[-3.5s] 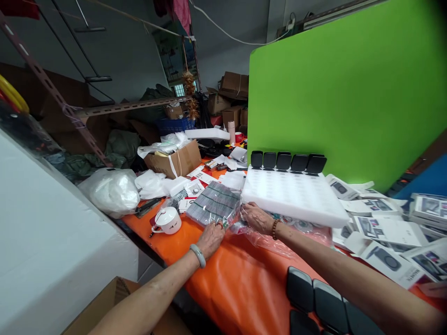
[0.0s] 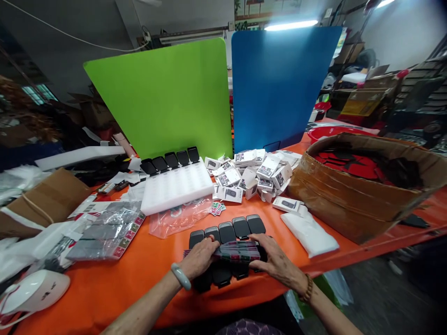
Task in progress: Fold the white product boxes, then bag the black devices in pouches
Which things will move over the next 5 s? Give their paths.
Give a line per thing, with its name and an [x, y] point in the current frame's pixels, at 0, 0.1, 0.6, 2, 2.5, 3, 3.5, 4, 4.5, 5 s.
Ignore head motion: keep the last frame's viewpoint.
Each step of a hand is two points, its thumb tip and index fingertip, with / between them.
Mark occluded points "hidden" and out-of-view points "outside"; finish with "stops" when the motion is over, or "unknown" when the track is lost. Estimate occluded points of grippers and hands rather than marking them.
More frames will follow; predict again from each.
stack of gray cards with pink and green labels: [234, 251] [232, 251] [228, 253] [217, 257] [216, 264] [212, 264] [210, 251] [183, 252] [183, 246] [193, 242]
white product box: [232, 194] [232, 194] [232, 194] [232, 194] [232, 194] [232, 194] [232, 194] [232, 194] [228, 178] [224, 183]
left hand: [215, 255]/[219, 253] [215, 255]/[219, 254] [222, 263]/[222, 251] [211, 266]/[209, 261] [206, 272]/[205, 271] [203, 267]/[200, 269] [193, 254]/[198, 257] [183, 253]/[184, 254] [183, 249]/[187, 248] [194, 246]/[193, 246]
right hand: [251, 261]/[248, 239] [246, 264]/[241, 239] [242, 259]/[243, 255] [234, 259]/[233, 257] [232, 266]/[229, 262] [239, 259]/[236, 266] [248, 238]/[244, 242] [232, 215]/[233, 213] [226, 194]/[225, 193] [223, 203]/[223, 196]

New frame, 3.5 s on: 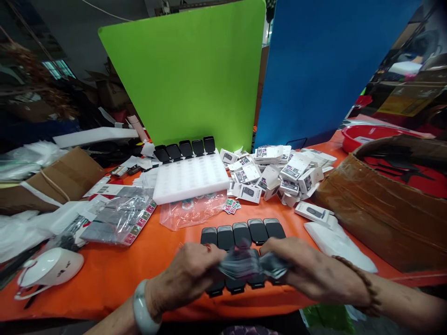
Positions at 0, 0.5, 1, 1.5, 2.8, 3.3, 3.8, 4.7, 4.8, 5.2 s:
stack of gray cards with pink and green labels: [234, 264] [198, 254] [197, 246] [207, 242] [221, 246] [235, 274] [206, 297] [214, 245] [221, 247] [233, 259]
white product box: [249, 193] [249, 193] [249, 174] [248, 180] stops
left hand: [214, 264]/[217, 265] [198, 257]/[199, 257] [198, 251]/[201, 249] [208, 247]/[207, 247] [228, 251]/[228, 247] [228, 279]/[225, 273] [203, 297]/[208, 293] [214, 252]/[211, 246] [220, 252]/[217, 245] [231, 266]/[231, 256]
right hand: [285, 257]/[279, 260] [251, 217]/[252, 214] [243, 192]/[242, 190] [239, 202]/[240, 193] [234, 259]/[233, 245] [252, 281]/[252, 272] [281, 300]/[280, 308] [222, 227]/[220, 209] [223, 258]/[213, 227] [239, 264]/[221, 239]

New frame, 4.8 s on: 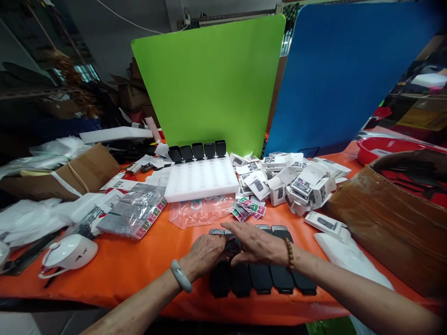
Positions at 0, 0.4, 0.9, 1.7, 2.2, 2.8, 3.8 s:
stack of gray cards with pink and green labels: [229, 247] [240, 260] [245, 260] [239, 263] [231, 285] [250, 202] [249, 200]
left hand: [228, 251]/[226, 244] [238, 266]/[238, 256] unknown
right hand: [232, 257]/[223, 226] [247, 266]/[230, 239] [252, 265]/[250, 258] [245, 270]/[241, 255] [300, 308]/[296, 303] [263, 202]/[267, 195] [266, 206]/[262, 199]

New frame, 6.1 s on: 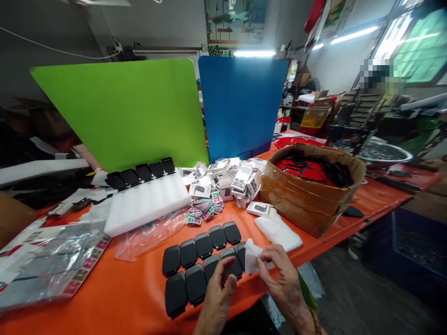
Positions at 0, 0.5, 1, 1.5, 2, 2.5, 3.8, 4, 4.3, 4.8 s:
black device: [176, 293] [176, 293] [176, 293] [176, 293] [176, 293] [177, 303] [197, 301] [195, 301] [189, 321] [182, 327]
white pouch: [254, 257] [230, 297] [227, 307] [223, 332] outside outside outside outside outside [182, 324]
left hand: [235, 276]/[236, 261] [227, 288]/[225, 282] [219, 291]/[213, 301] [211, 300]/[206, 311] outside outside [187, 314]/[188, 323] [182, 309]/[182, 316] [176, 309]/[175, 318] [174, 306]/[174, 294]
right hand: [261, 258]/[261, 264] [228, 282]/[227, 265] [229, 288]/[228, 283] [232, 295]/[230, 299] [192, 331]/[199, 321] [180, 306]/[176, 296] [197, 310]/[197, 295] [199, 318]/[194, 288] [199, 304]/[194, 295] [187, 290]/[189, 296]

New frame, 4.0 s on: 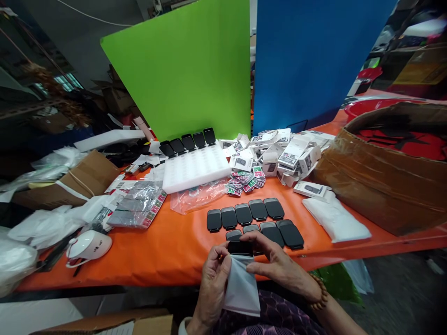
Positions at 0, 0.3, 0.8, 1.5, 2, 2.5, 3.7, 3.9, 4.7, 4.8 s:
black device: [241, 253] [236, 266] [231, 269] [198, 250] [183, 242] [179, 248] stops
white pouch: [241, 287] [237, 277] [232, 267] [198, 249] [183, 241] [179, 247] stops
white pouch: hidden hidden hidden hidden [322, 212] [329, 212] [271, 233] [266, 243] [256, 268] [254, 271]
left hand: [231, 256]/[230, 260] [228, 255]/[226, 261] [225, 252]/[222, 243] unknown
right hand: [246, 267]/[241, 244] [245, 256]/[240, 248] [235, 243]/[235, 248] [341, 215]/[335, 215] [334, 209]/[331, 211] [335, 220]/[334, 222] [289, 246]/[285, 247] [273, 246]/[272, 234] [269, 249]/[272, 261] [266, 251]/[271, 263]

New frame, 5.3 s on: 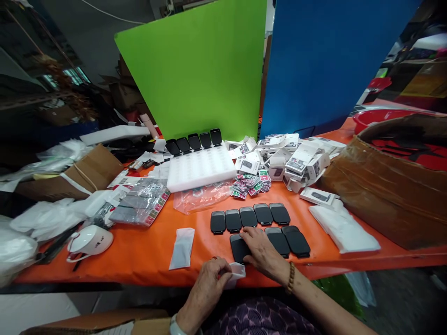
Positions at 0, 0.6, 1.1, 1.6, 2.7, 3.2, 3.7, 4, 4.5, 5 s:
black device: [240, 248] [247, 241] [258, 258] [252, 257] [220, 263] [206, 245] stops
white pouch: [234, 274] [239, 273] [257, 279] [253, 275] [220, 261] [206, 243] stops
white pouch: hidden hidden hidden hidden hidden hidden hidden [333, 220] [331, 223] [269, 254]
left hand: [230, 274]/[234, 280] [237, 269]/[241, 273] [253, 267]/[252, 275] [246, 258]/[243, 264] [216, 248]/[214, 246] [201, 234]/[198, 229] unknown
right hand: [248, 256]/[239, 243] [251, 238]/[252, 226] [257, 258]/[254, 246] [265, 265]/[273, 267] [223, 256]/[225, 246] [319, 231]/[318, 228] [350, 220]/[344, 220] [345, 218]/[340, 218] [340, 238]/[338, 239] [279, 248]/[276, 236]

